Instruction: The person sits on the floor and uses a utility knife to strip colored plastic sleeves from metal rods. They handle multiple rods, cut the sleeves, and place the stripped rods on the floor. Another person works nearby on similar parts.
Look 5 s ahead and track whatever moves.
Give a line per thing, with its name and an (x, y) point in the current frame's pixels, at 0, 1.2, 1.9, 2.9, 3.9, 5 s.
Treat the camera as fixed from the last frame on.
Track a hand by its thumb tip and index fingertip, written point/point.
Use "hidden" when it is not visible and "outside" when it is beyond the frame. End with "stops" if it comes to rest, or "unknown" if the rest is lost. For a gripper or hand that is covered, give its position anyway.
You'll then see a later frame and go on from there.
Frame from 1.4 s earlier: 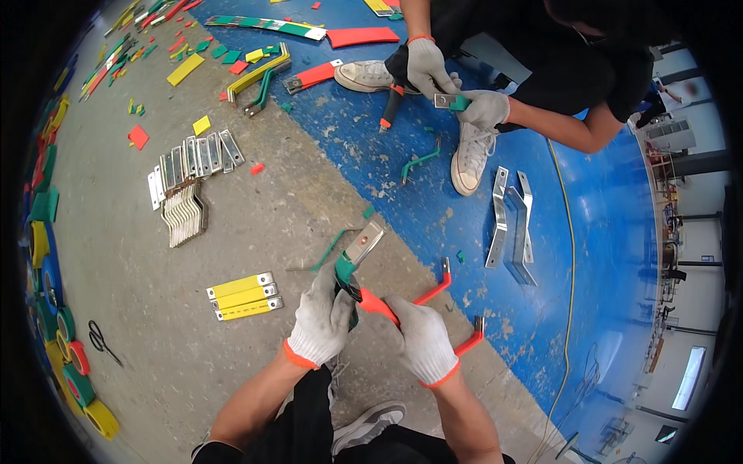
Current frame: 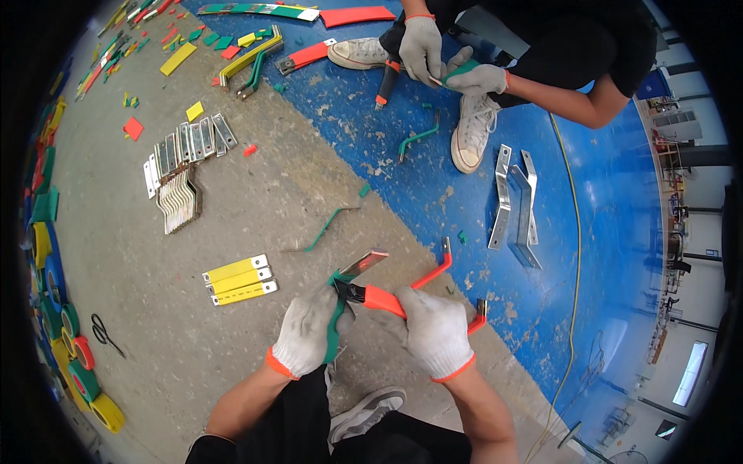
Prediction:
orange utility knife: (378, 298) (361, 284) (355, 311) (501, 245) (517, 371) (525, 393)
green-sleeved bent metal bar: (338, 310) (344, 299) (328, 314) (364, 322) (294, 289) (292, 233)
left hand: (331, 299)/(336, 310) (351, 307)/(340, 306) (325, 313)/(325, 309) (362, 331)/(367, 320) (291, 277)/(298, 284) (296, 224)/(300, 238)
right hand: (391, 314)/(402, 302) (364, 300)/(370, 278) (360, 317)/(365, 300) (468, 244)/(463, 247) (511, 379)/(518, 377) (514, 402)/(512, 405)

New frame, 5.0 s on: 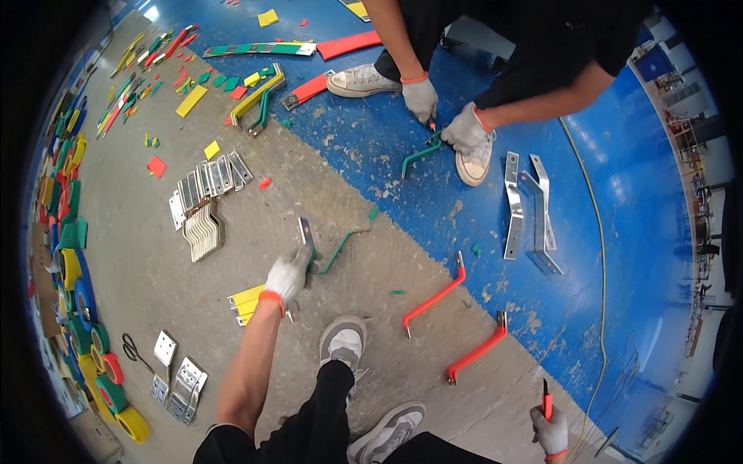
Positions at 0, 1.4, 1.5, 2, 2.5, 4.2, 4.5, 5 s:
orange utility knife: (547, 404) (560, 453) (560, 452) (559, 444) (556, 444) (555, 440) (555, 441) (561, 460)
green-sleeved bent metal bar: (306, 258) (342, 259) (340, 254) (342, 248) (315, 242) (338, 253) (343, 251) (336, 264)
left hand: (309, 249)/(314, 261) (327, 258)/(325, 251) (333, 263)/(325, 251) (330, 254)/(323, 249) (300, 247)/(292, 240) (323, 257)/(322, 245) (329, 259)/(329, 255) (315, 316)/(313, 303)
right hand: (535, 413)/(534, 416) (548, 456)/(545, 458) (547, 455)/(545, 456) (547, 449)/(545, 449) (543, 448)/(541, 449) (540, 446)/(538, 448) (543, 447)/(540, 448) outside/(548, 462)

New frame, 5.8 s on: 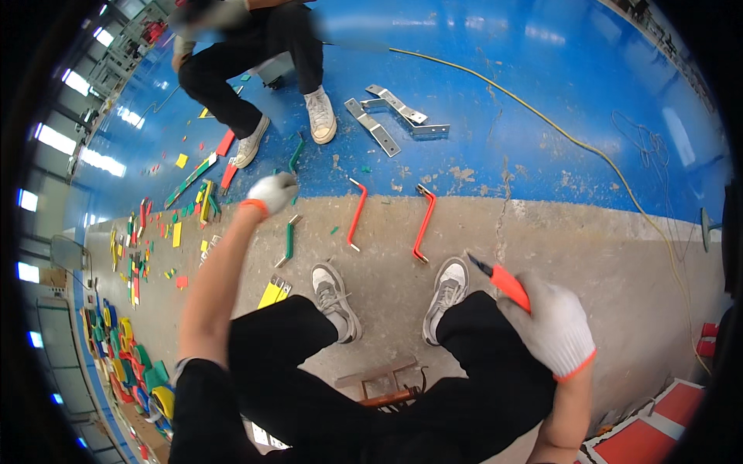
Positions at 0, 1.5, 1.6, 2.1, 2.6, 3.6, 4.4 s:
orange utility knife: (506, 284) (380, 230) (373, 239) (397, 237) (377, 248) (355, 246) (354, 254)
red-sleeved bent metal bar: (358, 215) (388, 252) (373, 244) (384, 253) (374, 272) (354, 279) (352, 283)
left hand: (295, 188)/(293, 187) (349, 289)/(376, 297) (339, 272)/(367, 305) (355, 275)/(366, 258) (355, 273)/(354, 270) (314, 255)/(325, 257) (305, 258)/(317, 259)
right hand: (506, 303)/(521, 288) (337, 266)/(338, 263) (340, 260)/(344, 267) (372, 253)/(383, 261) (363, 257)/(369, 258) (342, 257)/(344, 259) (341, 260)/(342, 266)

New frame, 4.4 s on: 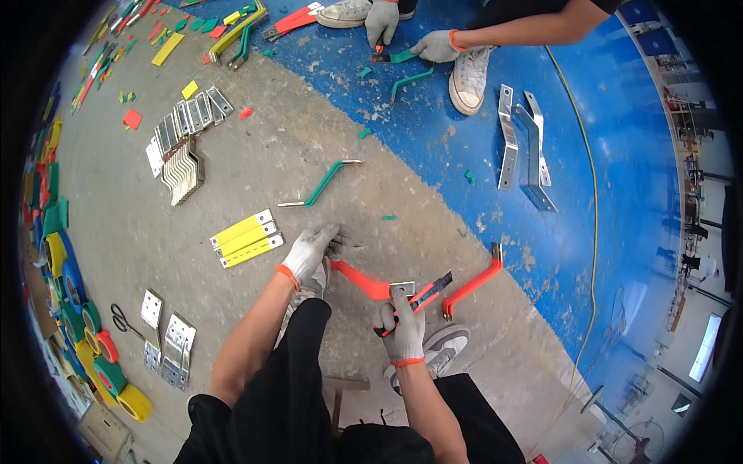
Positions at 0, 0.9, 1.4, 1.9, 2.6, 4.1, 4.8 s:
orange utility knife: (420, 298) (394, 305) (390, 306) (392, 306) (389, 292) (390, 316) (424, 257)
red-sleeved bent metal bar: (358, 278) (364, 277) (366, 277) (369, 276) (366, 276) (363, 277) (390, 238)
left hand: (335, 225)/(346, 235) (375, 281)/(364, 276) (375, 281)/(367, 275) (375, 281)/(366, 276) (380, 280)/(370, 276) (373, 292)/(364, 273) (400, 242)/(386, 230)
right hand: (398, 290)/(393, 297) (391, 315)/(391, 318) (384, 319)/(394, 322) (387, 320)/(399, 312) (382, 315)/(392, 316) (386, 333)/(396, 327) (420, 280)/(431, 264)

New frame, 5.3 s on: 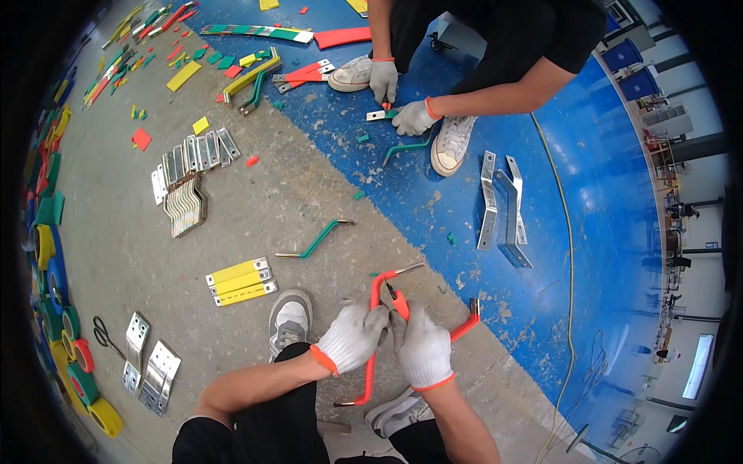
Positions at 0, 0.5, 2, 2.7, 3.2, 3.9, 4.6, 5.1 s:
orange utility knife: (399, 305) (404, 315) (451, 269) (456, 325) (445, 356) (451, 358) (465, 369) (439, 362)
red-sleeved bent metal bar: (373, 331) (371, 349) (417, 323) (364, 329) (362, 341) (369, 344) (336, 330) (334, 328)
left hand: (380, 324)/(378, 326) (381, 339)/(383, 342) (418, 339)/(413, 317) (378, 343)/(372, 324) (377, 351)/(367, 339) (375, 353)/(364, 338) (363, 350)/(342, 342) (356, 338)/(341, 340)
right hand: (393, 318)/(409, 308) (404, 329)/(415, 320) (450, 280)/(466, 282) (455, 332)/(454, 340) (439, 375)/(446, 356) (441, 372)/(456, 362) (448, 385)/(460, 368) (431, 374)/(450, 380)

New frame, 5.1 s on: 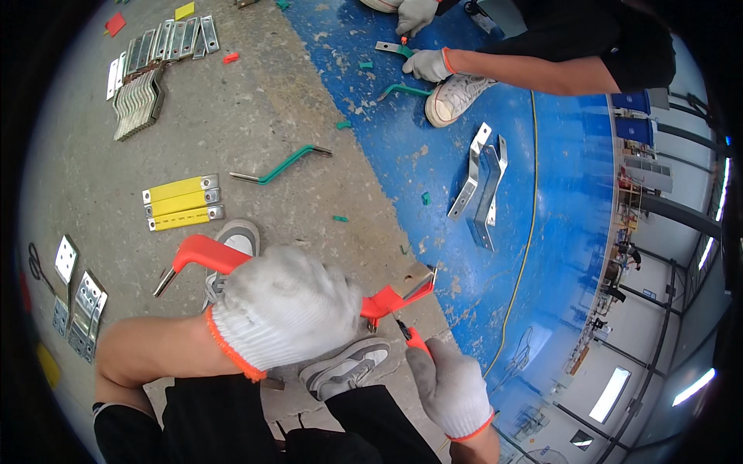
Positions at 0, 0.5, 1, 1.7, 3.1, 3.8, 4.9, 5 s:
orange utility knife: (414, 340) (393, 313) (396, 301) (377, 284) (360, 304) (323, 291) (352, 266) (351, 266)
red-sleeved bent metal bar: (302, 288) (291, 291) (288, 308) (278, 299) (284, 282) (251, 238) (298, 270) (297, 270)
left hand: (329, 304)/(311, 305) (318, 308)/(299, 298) (314, 332)/(289, 315) (306, 322)/(279, 307) (302, 290)/(278, 276) (241, 179)/(257, 208) (290, 252)/(298, 262) (289, 251)/(297, 261)
right hand: (406, 354)/(422, 362) (391, 318)/(418, 317) (374, 309)/(379, 310) (356, 307)/(355, 316) (335, 297)/(347, 287) (302, 303)/(294, 311) (332, 285)/(333, 288) (331, 283)/(333, 288)

